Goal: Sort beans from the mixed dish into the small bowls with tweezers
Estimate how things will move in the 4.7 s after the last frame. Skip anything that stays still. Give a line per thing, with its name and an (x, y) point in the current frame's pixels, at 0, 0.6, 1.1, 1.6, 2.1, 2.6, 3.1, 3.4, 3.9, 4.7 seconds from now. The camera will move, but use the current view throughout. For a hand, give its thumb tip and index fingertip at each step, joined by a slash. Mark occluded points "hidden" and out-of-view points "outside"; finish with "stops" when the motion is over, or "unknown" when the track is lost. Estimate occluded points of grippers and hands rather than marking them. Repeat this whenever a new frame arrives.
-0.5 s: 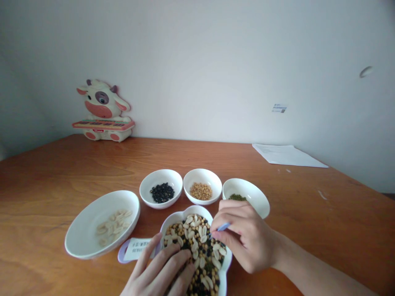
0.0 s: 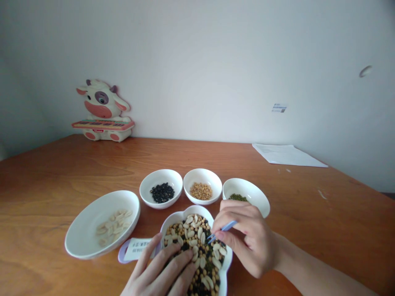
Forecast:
light blue plastic tweezers: (222, 230) (217, 234) (222, 229) (249, 181) (251, 195) (215, 234) (223, 224) (218, 226) (215, 225) (242, 193)
left hand: (184, 292)/(194, 266) (188, 291)/(195, 267) (184, 289)/(194, 265) (179, 283)/(192, 264) (183, 288)/(196, 268) (186, 286)/(195, 267) (184, 290)/(195, 267) (188, 292)/(196, 267) (188, 289)/(196, 267) (184, 291)/(195, 266)
right hand: (221, 233)/(217, 240) (214, 236)/(212, 244) (220, 228)/(214, 237) (244, 180)/(243, 186) (247, 195)/(242, 203) (208, 237)/(202, 239) (218, 226)/(214, 235) (213, 225)/(209, 233) (211, 224)/(209, 231) (238, 190)/(232, 196)

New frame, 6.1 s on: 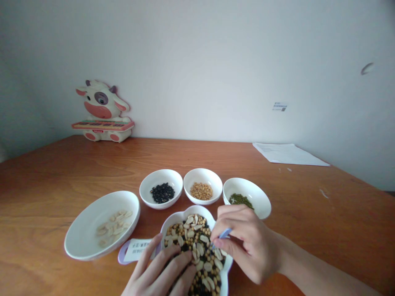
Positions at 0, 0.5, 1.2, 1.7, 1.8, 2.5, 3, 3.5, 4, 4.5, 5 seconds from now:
light blue plastic tweezers: (222, 236) (217, 231) (213, 228) (222, 221) (232, 212) (257, 182) (253, 189) (226, 233) (216, 234) (217, 224) (215, 224)
green mung bean: hidden hidden hidden (206, 226) (212, 217) hidden hidden hidden hidden hidden hidden
left hand: (187, 290)/(196, 268) (186, 290)/(195, 268) (187, 290)/(197, 269) (187, 289)/(196, 269) (187, 289)/(196, 267) (187, 294)/(195, 268) (200, 290)/(199, 259) (187, 287)/(197, 268) stops
right hand: (217, 240)/(215, 251) (214, 231)/(210, 239) (209, 228)/(206, 235) (219, 221)/(214, 229) (228, 211)/(223, 218) (250, 180)/(248, 187) (248, 187)/(245, 194) (222, 235)/(218, 246) (214, 237)/(209, 245) (216, 221)/(213, 234) (211, 224)/(209, 233)

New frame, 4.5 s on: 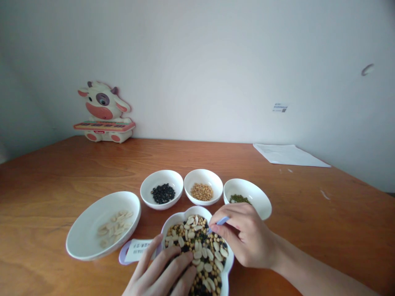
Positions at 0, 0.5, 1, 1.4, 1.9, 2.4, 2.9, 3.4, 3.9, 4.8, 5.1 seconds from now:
light blue plastic tweezers: (218, 224) (215, 225) (215, 224) (219, 219) (252, 182) (252, 184) (215, 247) (210, 240) stops
left hand: (188, 287)/(197, 269) (188, 288)/(196, 268) (188, 287)/(196, 269) (187, 288)/(196, 268) (185, 294)/(195, 270) (189, 288)/(196, 268) (188, 286)/(196, 268) (187, 286)/(195, 270) (186, 286)/(195, 270) (189, 283)/(197, 268) (190, 285)/(198, 269)
right hand: (216, 222)/(214, 235) (212, 224)/(209, 234) (212, 223)/(211, 234) (218, 217)/(213, 227) (246, 180)/(243, 186) (247, 181)/(245, 189) (213, 246)/(207, 258) (205, 240)/(200, 246) (203, 240)/(199, 244) (204, 243)/(200, 246) (202, 243)/(198, 246)

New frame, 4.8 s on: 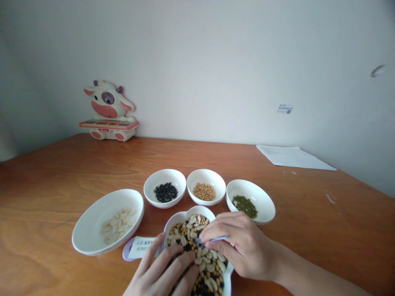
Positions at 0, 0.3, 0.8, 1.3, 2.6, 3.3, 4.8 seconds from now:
light blue plastic tweezers: (212, 239) (212, 241) (212, 237) (213, 233) (256, 182) (257, 194) (222, 227)
right hand: (207, 242)/(203, 246) (206, 243)/(202, 246) (206, 238)/(203, 242) (208, 235)/(204, 240) (250, 180)/(247, 186) (250, 193)/(244, 198) (221, 226)/(216, 235)

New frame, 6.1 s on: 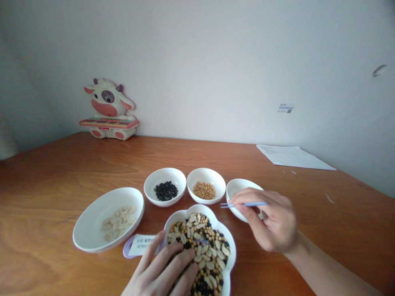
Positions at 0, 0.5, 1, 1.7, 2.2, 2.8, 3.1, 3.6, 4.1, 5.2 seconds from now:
light blue plastic tweezers: (244, 205) (218, 233) (218, 231) (216, 232) (215, 234) (218, 232) (218, 232) (258, 182) (255, 195) (213, 238)
left hand: (191, 280)/(198, 266) (193, 284)/(199, 266) (193, 289)/(196, 268) (191, 287)/(198, 266) (191, 289)/(198, 268) (191, 288)/(197, 269) (191, 285)/(198, 267) (194, 291)/(197, 267) stops
right hand: (240, 204)/(234, 211) (216, 234)/(212, 242) (216, 231)/(211, 240) (215, 231)/(212, 241) (214, 232)/(210, 242) (214, 232)/(212, 242) (215, 232)/(212, 242) (252, 181)/(249, 187) (248, 194)/(243, 198) (209, 237)/(202, 242)

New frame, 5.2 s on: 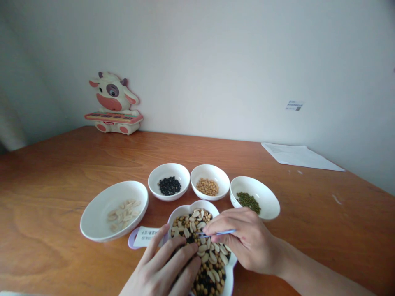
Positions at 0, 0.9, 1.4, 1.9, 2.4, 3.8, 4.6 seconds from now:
light blue plastic tweezers: (217, 234) (214, 237) (214, 237) (215, 239) (254, 194) (234, 242) (231, 244)
left hand: (197, 284)/(202, 262) (195, 280)/(201, 260) (196, 281)/(201, 260) (196, 280)/(202, 259) (196, 282)/(200, 260) (206, 291)/(207, 257) (191, 282)/(200, 253)
right hand: (213, 232)/(206, 236) (209, 238)/(202, 241) (210, 238)/(202, 243) (210, 241)/(203, 244) (249, 193)/(241, 197) (229, 244)/(227, 256) (223, 246)/(225, 258)

